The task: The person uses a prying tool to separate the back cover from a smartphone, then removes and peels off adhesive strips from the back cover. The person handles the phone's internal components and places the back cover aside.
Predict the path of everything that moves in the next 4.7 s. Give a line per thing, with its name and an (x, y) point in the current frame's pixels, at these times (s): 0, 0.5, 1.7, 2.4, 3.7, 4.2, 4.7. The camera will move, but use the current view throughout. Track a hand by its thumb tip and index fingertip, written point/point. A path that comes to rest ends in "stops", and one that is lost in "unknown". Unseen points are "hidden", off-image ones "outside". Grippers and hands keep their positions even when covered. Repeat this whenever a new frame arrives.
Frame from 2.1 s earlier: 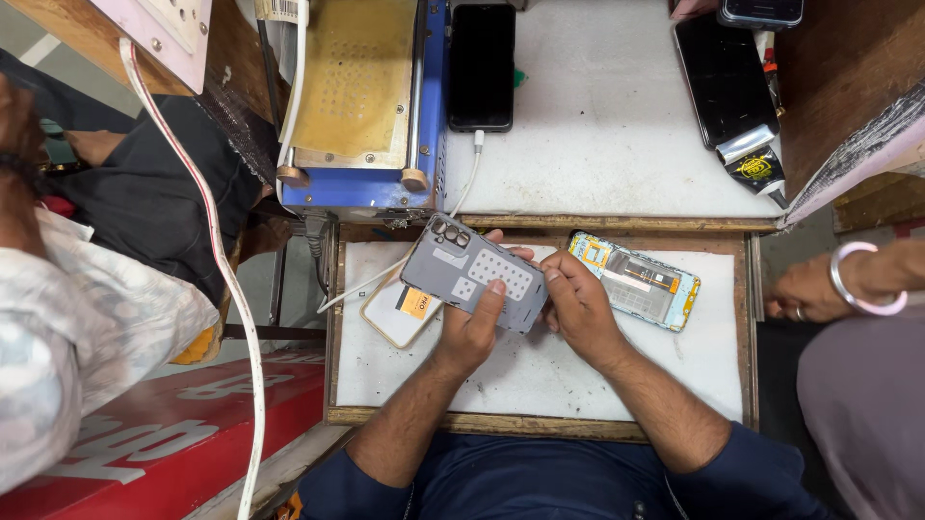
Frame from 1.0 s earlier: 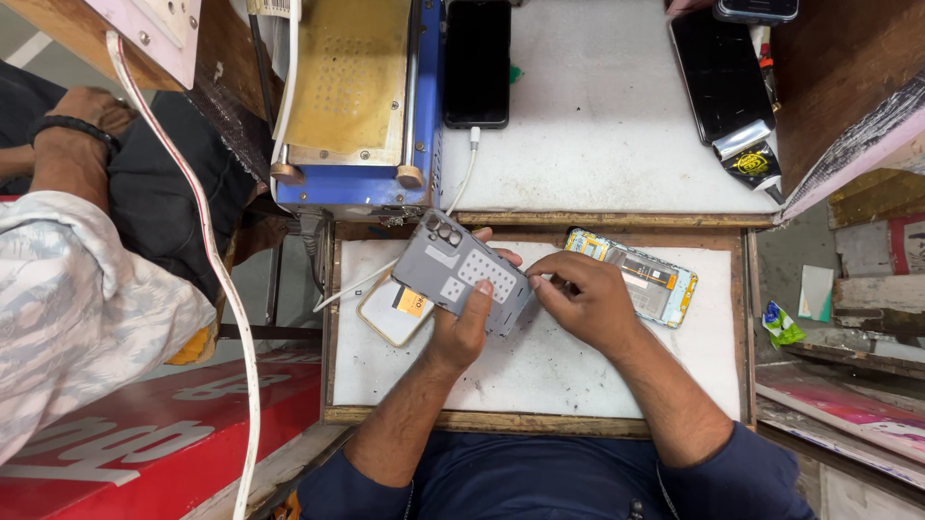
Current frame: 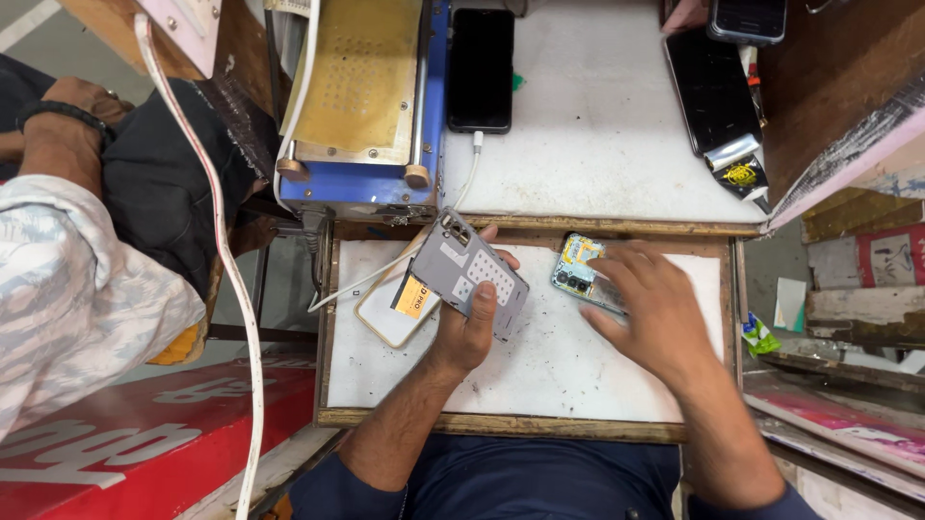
gray phone back cover: (468, 274) (479, 270) (492, 278) (486, 278) (489, 272) (487, 271) (499, 274)
opened light blue phone with exposed internals: (613, 280) (634, 272) stops
left hand: (491, 281)/(491, 232) (497, 276)/(502, 236) (509, 290)/(524, 261) (505, 289)/(521, 261) (508, 283)/(516, 256) (502, 282)/(507, 249) (515, 290)/(523, 259)
right hand: (590, 307)/(600, 267) (583, 302)/(584, 265) (539, 301)/(541, 290) (545, 303)/(545, 289) (530, 282)/(539, 283) (555, 272)/(555, 271) (539, 288)/(540, 282)

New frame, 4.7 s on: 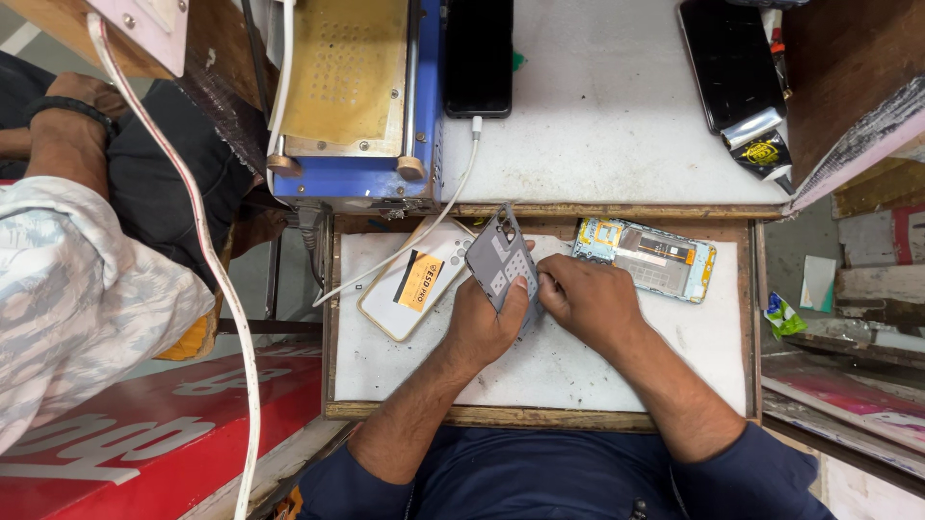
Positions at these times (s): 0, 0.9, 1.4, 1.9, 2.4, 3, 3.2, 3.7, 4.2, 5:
gray phone back cover: (502, 266) (532, 271) (549, 272) (546, 279) (543, 284) (546, 281) (545, 283) (550, 283) (550, 281) (569, 274)
left hand: (518, 282)/(526, 249) (541, 290)/(533, 273) (515, 270)/(518, 272) (516, 267)/(516, 274) (513, 262)/(513, 275) (514, 263)/(517, 274) (513, 269)/(518, 275) (518, 268)/(527, 268) (518, 270)/(527, 270) (532, 278)/(534, 270)
right hand: (543, 279)/(544, 273) (565, 257)/(553, 263) (544, 278)/(538, 275) (549, 274)/(538, 275) (544, 283)/(533, 283) (546, 282)/(534, 282) (546, 282)/(534, 279) (549, 279)/(535, 278) (549, 281)/(538, 280) (567, 269)/(569, 237)

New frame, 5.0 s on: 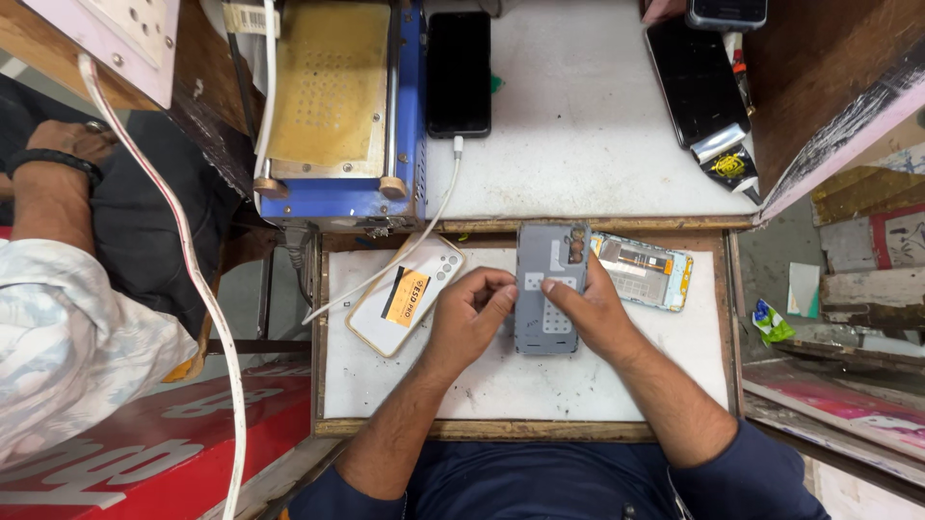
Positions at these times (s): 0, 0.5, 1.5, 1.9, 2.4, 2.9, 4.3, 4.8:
gray phone back cover: (551, 287) (530, 308) (533, 306) (542, 302) (537, 308) (527, 317) stops
left hand: (514, 292)/(516, 284) (499, 277)/(500, 292) (502, 269)/(498, 286) (510, 277)/(515, 272) (508, 253)/(507, 261) (492, 243)/(502, 261) (496, 262)/(502, 261) (491, 257)/(495, 264)
right hand: (548, 282)/(550, 252) (525, 300)/(528, 275) (529, 295)/(528, 270) (540, 289)/(537, 267) (533, 294)/(529, 272) (524, 303)/(522, 282) (529, 302)/(525, 282) (524, 308)/(523, 290)

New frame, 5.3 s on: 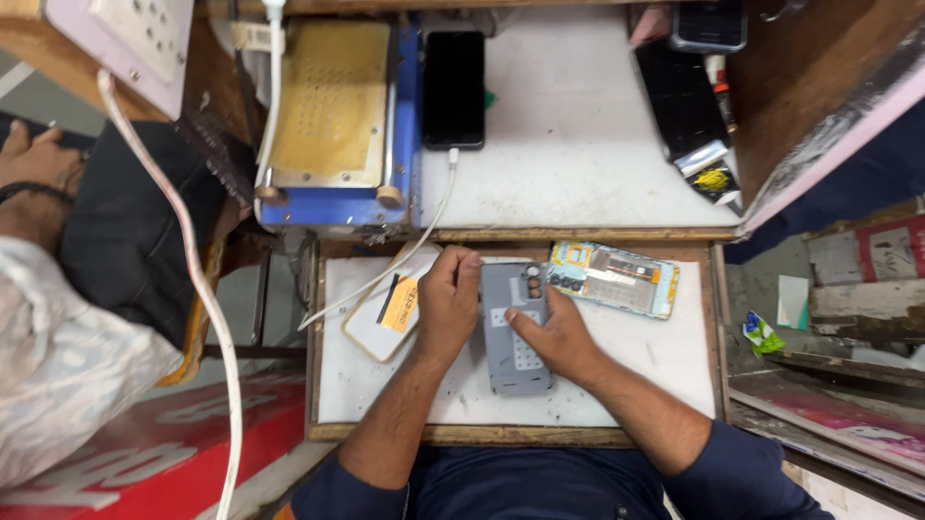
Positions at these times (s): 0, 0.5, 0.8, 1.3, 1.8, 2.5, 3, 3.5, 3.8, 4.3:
gray phone back cover: (516, 328) (520, 325) (518, 334) (527, 330) (560, 278) (588, 246) (614, 236) (592, 241) (590, 244) (580, 262)
left hand: (472, 256)/(477, 267) (484, 267)/(488, 267) (471, 256)/(478, 277) (484, 267)/(479, 280) (517, 292)/(522, 298) (516, 292)/(529, 292) (482, 274)/(478, 253) (513, 284)/(512, 275) (512, 290)/(512, 290) (502, 279)/(500, 295)
right hand: (510, 315)/(509, 295) (515, 314)/(516, 298) (513, 324)/(509, 304) (518, 321)/(515, 305) (558, 268)/(562, 256) (562, 267)/(555, 268) (583, 256)/(578, 257) (576, 259)/(554, 268) (572, 264)/(548, 274) (557, 280)/(533, 288)

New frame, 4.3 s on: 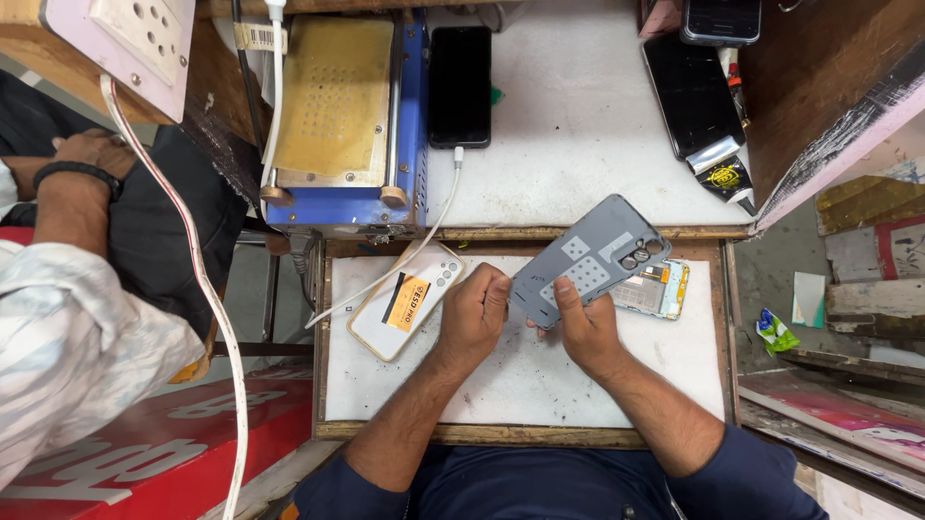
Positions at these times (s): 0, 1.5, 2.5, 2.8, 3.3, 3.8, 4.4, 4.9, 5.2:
gray phone back cover: (587, 261) (525, 261) (523, 263) (519, 263) (508, 256) (504, 255) (516, 257) stops
left hand: (508, 279)/(506, 295) (525, 301)/(527, 287) (520, 297)/(524, 283) (514, 296)/(518, 280) (511, 289)/(516, 274) (511, 286)/(512, 273) (517, 290)/(523, 278) stops
right hand: (563, 280)/(539, 288) (555, 275)/(548, 292) (549, 279)/(540, 280) (542, 285)/(537, 277) (533, 287)/(529, 267) (532, 294)/(528, 285) (545, 283)/(538, 289) (546, 282)/(538, 289) (538, 297)/(536, 291)

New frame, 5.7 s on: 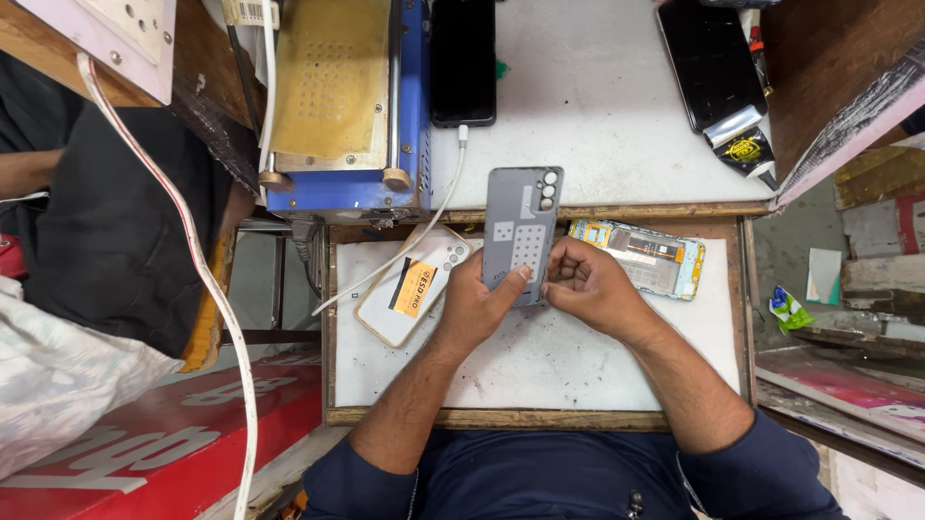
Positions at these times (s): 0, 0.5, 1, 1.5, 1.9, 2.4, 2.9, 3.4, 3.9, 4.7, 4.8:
gray phone back cover: (520, 235) (516, 232) (517, 234) (513, 231) (553, 252) (508, 224) (514, 228) (547, 246) (523, 236) (536, 240) (538, 241)
right hand: (543, 286)/(544, 275) (544, 273)/(544, 277) (547, 269)/(544, 277) (540, 281)/(539, 273) (548, 275)/(552, 269) (547, 272)/(548, 269) (539, 272)/(538, 256) (547, 272)/(551, 267) stops

